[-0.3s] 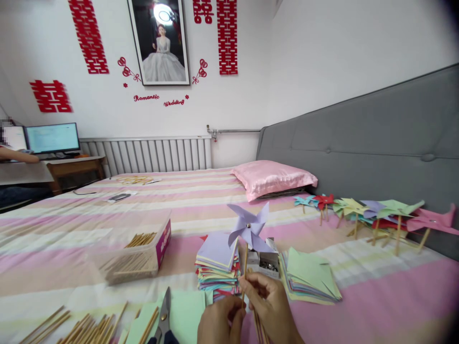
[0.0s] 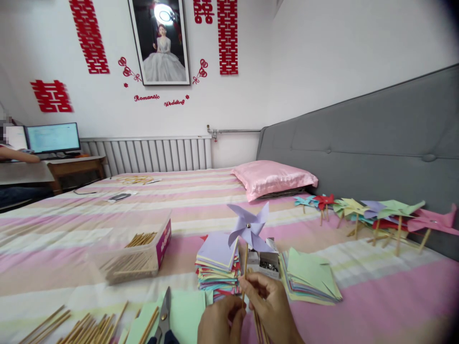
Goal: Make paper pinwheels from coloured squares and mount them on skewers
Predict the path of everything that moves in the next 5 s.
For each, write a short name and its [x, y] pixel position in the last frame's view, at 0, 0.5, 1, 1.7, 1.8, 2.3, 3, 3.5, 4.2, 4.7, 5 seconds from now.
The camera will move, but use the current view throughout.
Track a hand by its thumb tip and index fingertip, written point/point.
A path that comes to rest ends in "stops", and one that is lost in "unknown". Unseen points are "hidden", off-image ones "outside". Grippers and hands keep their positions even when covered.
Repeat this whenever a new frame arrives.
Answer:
left hand: [238, 312]/[248, 314] [238, 313]/[248, 315] [238, 313]/[248, 316] [239, 313]/[246, 317] [240, 313]/[246, 319] [241, 312]/[243, 320] [241, 313]/[241, 322] [243, 307]/[245, 310] [243, 305]/[249, 313] stops

